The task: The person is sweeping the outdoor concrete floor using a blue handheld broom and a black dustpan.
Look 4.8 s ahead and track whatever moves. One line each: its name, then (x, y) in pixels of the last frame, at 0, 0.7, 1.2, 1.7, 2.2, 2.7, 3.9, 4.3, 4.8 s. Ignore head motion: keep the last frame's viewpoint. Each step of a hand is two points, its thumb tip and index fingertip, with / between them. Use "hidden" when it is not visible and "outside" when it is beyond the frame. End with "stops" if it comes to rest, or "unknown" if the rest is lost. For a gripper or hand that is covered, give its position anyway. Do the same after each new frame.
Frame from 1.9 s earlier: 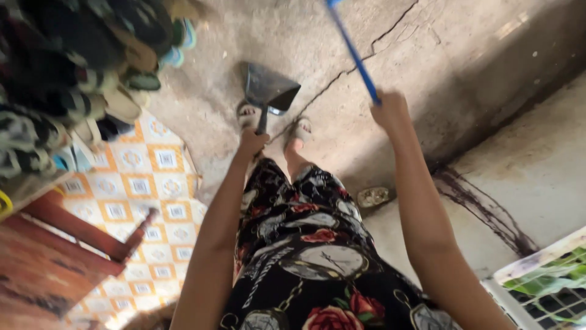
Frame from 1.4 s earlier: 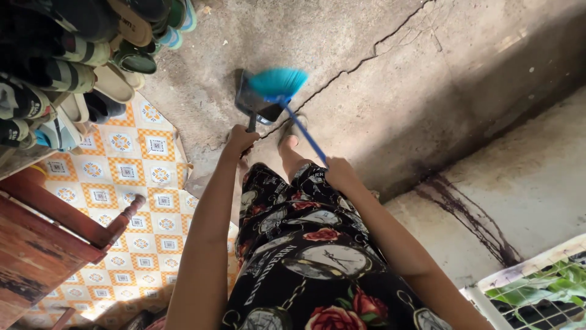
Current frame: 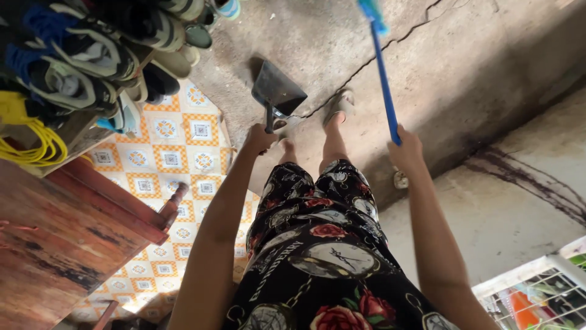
blue broom with turquoise bristles: (379, 55) (297, 104) (313, 72) (301, 113) (295, 123) (304, 108) outside (292, 84) (263, 53)
black long-handled dustpan: (276, 94) (249, 104) (233, 109) (238, 106) (229, 110) (224, 112) (243, 110) (254, 120) (247, 125)
left hand: (276, 137)/(270, 139) (249, 144)/(243, 146) (237, 148)/(231, 149) (236, 146)/(230, 146) (231, 148)/(227, 146) (225, 151)/(217, 147) (244, 152)/(236, 151) (263, 156)/(261, 159) (265, 158)/(263, 159)
right hand: (391, 141)/(397, 126) (358, 189)/(355, 170) (336, 133)/(337, 135) (360, 208)/(359, 190) (318, 188)/(319, 176) (374, 182)/(372, 167) (411, 64)/(411, 55) (358, 127)/(355, 115) (321, 108)/(316, 92)

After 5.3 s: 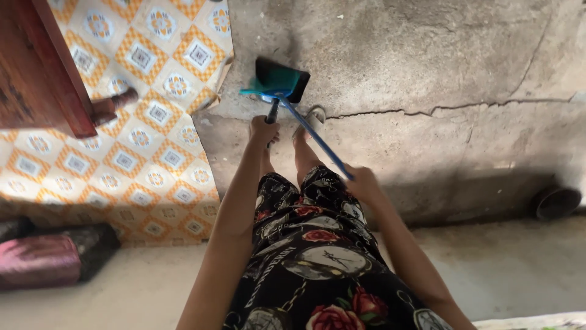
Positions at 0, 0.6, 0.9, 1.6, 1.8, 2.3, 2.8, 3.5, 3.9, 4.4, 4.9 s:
blue broom with turquoise bristles: (296, 115) (345, 147) (268, 166) (382, 136) (366, 150) (447, 142) (497, 165) (553, 99) outside (575, 103) outside
black long-handled dustpan: (279, 88) (245, 97) (214, 95) (268, 131) (294, 130) (369, 114) (477, 84) outside outside outside outside
left hand: (277, 125)/(275, 128) (209, 166)/(208, 163) (179, 171)/(180, 162) (224, 194)/(225, 189) (250, 192)/(248, 189) (320, 176)/(318, 173) (413, 130)/(411, 112) (573, 32)/(569, 16) (564, 17)/(558, 9) (582, 43)/(577, 41) (583, 41)/(576, 38)
right hand: (347, 182)/(342, 167) (333, 238)/(335, 240) (294, 231)/(300, 239) (362, 206)/(361, 202) (370, 230)/(371, 221) (430, 194)/(429, 191) (453, 233)/(451, 232) (519, 117)/(519, 120) (570, 181)/(553, 175) (534, 139)/(528, 135) outside

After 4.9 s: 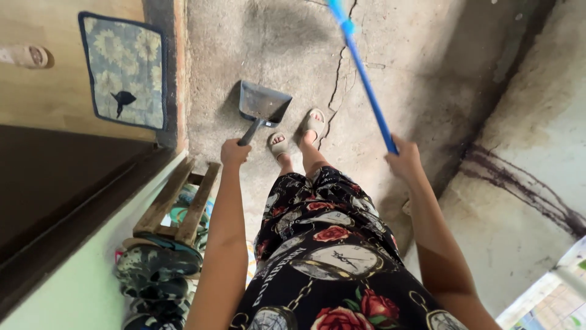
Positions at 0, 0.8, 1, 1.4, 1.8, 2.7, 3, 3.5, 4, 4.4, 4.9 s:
blue broom with turquoise bristles: (360, 66) (326, 69) (320, 50) (250, 128) (269, 103) (326, 100) (321, 88) (355, 82) (290, 100) (341, 44) outside
black long-handled dustpan: (262, 109) (256, 111) (251, 116) (225, 125) (220, 125) (227, 121) (244, 102) (257, 87) (257, 86) (242, 73) (189, 25)
left hand: (249, 147)/(247, 147) (251, 146)/(248, 146) (248, 152)/(242, 150) (225, 156)/(223, 157) (220, 159)/(217, 162) (221, 159)/(215, 154) (234, 141)/(229, 137) (245, 117)/(239, 112) (243, 114)/(239, 110) (223, 113)/(222, 116) (184, 75)/(185, 81)
right hand: (387, 156)/(392, 133) (383, 159)/(381, 135) (356, 115)/(350, 92) (299, 174)/(294, 162) (318, 184)/(315, 161) (338, 188)/(347, 171) (333, 153)/(335, 139) (375, 180)/(382, 161) (337, 169)/(334, 152) (374, 152)/(379, 128) (288, 64)/(294, 48)

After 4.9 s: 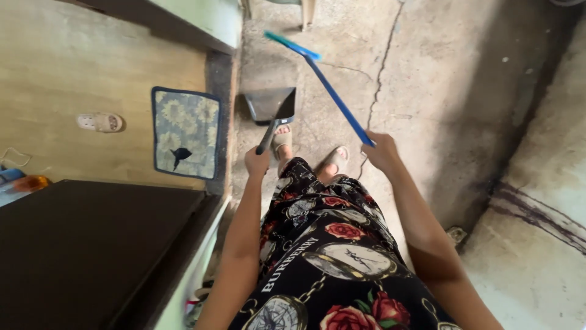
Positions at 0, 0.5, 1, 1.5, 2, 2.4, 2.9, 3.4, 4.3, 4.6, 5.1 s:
blue broom with turquoise bristles: (320, 77) (264, 85) (261, 46) (304, 95) (394, 102) (458, 92) (514, 49) outside outside outside outside
black long-handled dustpan: (273, 112) (247, 99) (249, 95) (255, 96) (300, 81) (391, 47) outside outside outside outside outside
left hand: (266, 149)/(267, 154) (247, 131)/(246, 136) (246, 130)/(245, 132) (249, 131)/(248, 131) (279, 123)/(280, 115) (347, 94)/(341, 79) (425, 11)/outside outside outside outside outside
right hand: (363, 146)/(365, 133) (297, 146)/(299, 134) (299, 121)/(300, 107) (355, 171)/(355, 150) (395, 164)/(388, 165) (453, 151)/(450, 151) (491, 118)/(491, 117) outside outside outside outside

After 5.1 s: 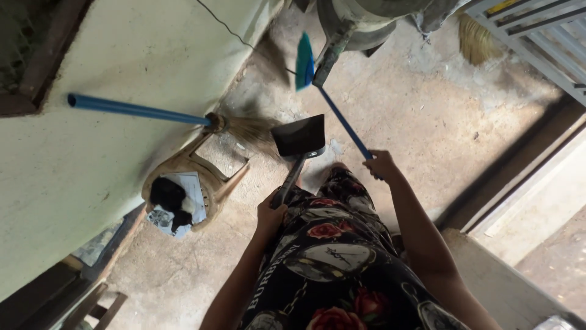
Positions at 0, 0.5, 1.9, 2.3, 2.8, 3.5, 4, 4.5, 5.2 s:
blue broom with turquoise bristles: (330, 101) (329, 68) (370, 156) (317, 107) (315, 11) (297, 3) outside (296, 30) (293, 9)
black long-handled dustpan: (299, 146) (311, 127) (299, 117) (293, 108) (272, 78) (258, 73) stops
left hand: (285, 207)/(282, 191) (302, 201)/(294, 184) (296, 155)/(293, 151) (287, 150)/(286, 144) (282, 124)/(277, 120) (277, 116)/(265, 111) (276, 110)/(265, 104) (269, 100)/(265, 100) (272, 101)/(267, 106)
right hand: (364, 163)/(364, 152) (352, 133)/(352, 123) (434, 244)/(433, 219) (369, 213)/(371, 193) (319, 93)/(321, 92) (309, 35)/(313, 36) (342, 65)/(339, 58) (338, 80)/(335, 69) (349, 56)/(348, 47)

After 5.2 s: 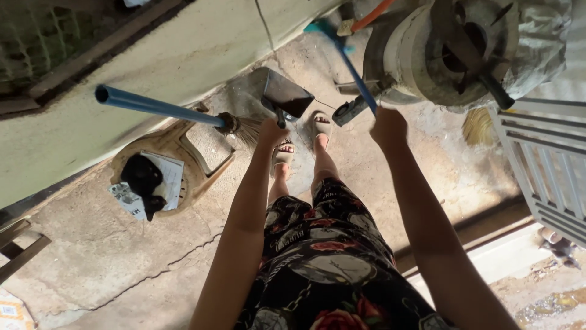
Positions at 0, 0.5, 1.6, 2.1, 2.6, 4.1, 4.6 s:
blue broom with turquoise bristles: (346, 60) (331, 85) (321, 110) (347, 67) (355, 55) (388, 194) (392, 255)
black long-handled dustpan: (286, 99) (283, 98) (285, 106) (291, 99) (291, 99) (326, 171) (331, 206)
left hand: (287, 131)/(280, 132) (284, 127)/(279, 127) (282, 130)/(278, 132) (284, 127)/(281, 130) (284, 126)/(282, 128) (315, 209)/(311, 210) (333, 240)/(330, 242)
right hand: (379, 130)/(381, 120) (390, 132)/(385, 125) (391, 139)/(385, 130) (370, 117)/(368, 116) (379, 132)/(371, 128) outside/(431, 304) outside

